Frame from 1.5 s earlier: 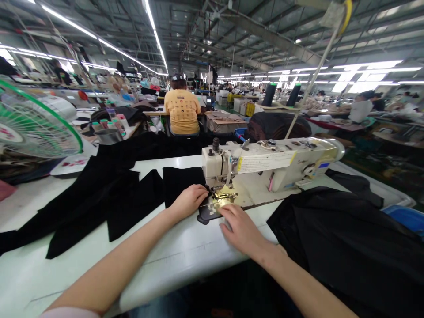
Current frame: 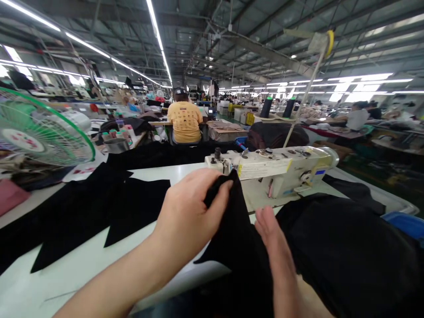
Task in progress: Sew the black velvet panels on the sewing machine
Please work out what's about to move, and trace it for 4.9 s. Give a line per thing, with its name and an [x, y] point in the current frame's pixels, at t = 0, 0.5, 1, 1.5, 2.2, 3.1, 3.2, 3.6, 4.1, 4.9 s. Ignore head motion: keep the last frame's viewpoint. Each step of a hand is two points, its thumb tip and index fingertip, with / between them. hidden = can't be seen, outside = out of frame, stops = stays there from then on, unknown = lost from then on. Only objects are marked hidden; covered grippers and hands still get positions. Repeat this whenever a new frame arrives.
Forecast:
black velvet panel: [235, 238] [210, 260] [195, 168] [202, 269] [199, 241] [201, 239] [200, 238] [207, 228] [203, 228] [196, 242]
left hand: [226, 183]/[229, 185] [209, 234]/[208, 228] unknown
right hand: [230, 292]/[252, 217] [246, 223]/[243, 220] [326, 178]/[325, 161] [249, 267]/[251, 277] [226, 214]/[226, 212] [246, 210]/[247, 206] [246, 210]/[247, 206] [246, 208]/[247, 206] [242, 219]/[247, 217] [236, 260]/[229, 265]

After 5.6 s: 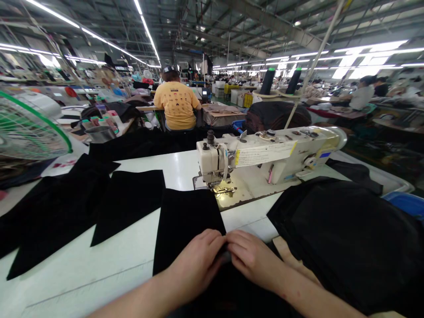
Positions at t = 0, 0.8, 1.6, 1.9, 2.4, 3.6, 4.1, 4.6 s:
black velvet panel: [187, 226] [179, 182] [164, 179] [165, 182] stops
black velvet panel: hidden hidden [331, 220] [311, 246] [271, 230] [213, 254] [212, 227] [215, 240]
left hand: [217, 244]/[225, 240] [205, 200]/[213, 200] [181, 195]/[178, 183] [248, 256]/[248, 202] [224, 185]/[233, 189] [172, 278]/[179, 268] [193, 206]/[193, 203] [185, 223]/[171, 222]
right hand: [232, 253]/[222, 253] [218, 201]/[212, 201] [317, 223]/[320, 228] [291, 216]/[292, 223] [298, 280]/[284, 204] [256, 256]/[256, 265] [234, 202]/[237, 203] [249, 212]/[247, 203]

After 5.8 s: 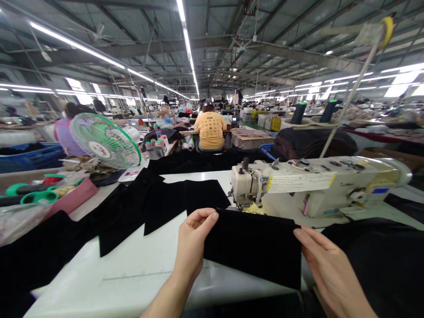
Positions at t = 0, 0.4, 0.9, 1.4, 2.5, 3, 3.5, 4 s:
black velvet panel: [255, 245] [249, 240] [256, 243] [223, 250] [223, 251] [221, 234] [220, 209] [214, 201]
left hand: [218, 214]/[215, 215] [217, 216]/[208, 212] [218, 223]/[205, 219] unknown
right hand: [295, 230]/[295, 224] [294, 228]/[290, 222] [300, 225]/[301, 225] [280, 270]/[282, 271] [270, 284]/[257, 282] [268, 278]/[251, 264] [252, 232]/[245, 229] [254, 245]/[248, 231]

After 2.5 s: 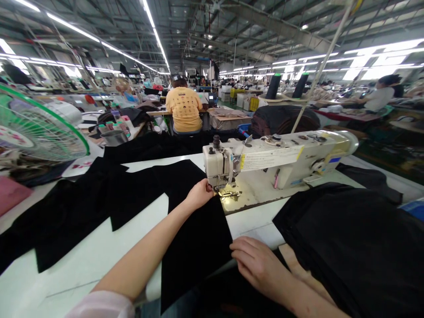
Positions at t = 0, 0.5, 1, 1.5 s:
black velvet panel: [195, 238] [193, 222] [192, 197] [185, 189]
left hand: [212, 193]/[211, 190] [213, 265]/[231, 249] [213, 213]/[219, 212] [209, 198]/[215, 194]
right hand: [241, 260]/[230, 261] [239, 255]/[224, 245] [226, 214]/[219, 213] [228, 226]/[222, 214]

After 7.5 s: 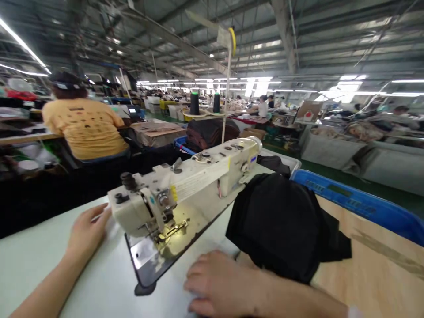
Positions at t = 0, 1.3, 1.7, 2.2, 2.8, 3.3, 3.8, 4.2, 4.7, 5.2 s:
black velvet panel: [275, 221] [260, 288] outside hidden outside outside outside outside outside outside
left hand: [113, 203]/[118, 208] [243, 293]/[233, 308] unknown

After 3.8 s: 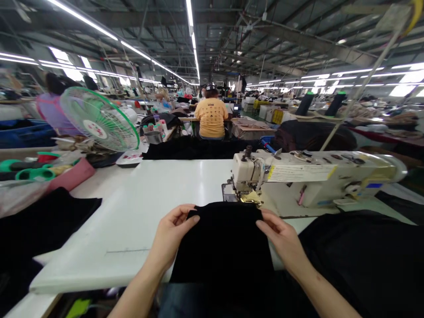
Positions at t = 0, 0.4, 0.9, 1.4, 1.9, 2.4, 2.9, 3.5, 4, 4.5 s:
black velvet panel: [225, 243] [233, 239] [239, 233] [234, 232] [237, 228] [209, 223] [216, 245] [217, 235] [215, 221] [217, 199]
left hand: [200, 217]/[196, 214] [196, 211]/[198, 209] [201, 209]/[197, 208] [203, 207]/[193, 207] [209, 212]/[195, 209] [207, 177]/[203, 175] [233, 203]/[233, 202] [237, 195]/[237, 192] [242, 232]/[246, 230] [238, 228]/[248, 227]
right hand: [257, 221]/[255, 217] [270, 218]/[269, 211] [277, 216]/[275, 211] [280, 213]/[279, 209] [285, 207]/[283, 208] [263, 263]/[263, 256] [260, 270]/[253, 267] [264, 258]/[256, 260] [265, 263]/[253, 259] [252, 228]/[243, 224]

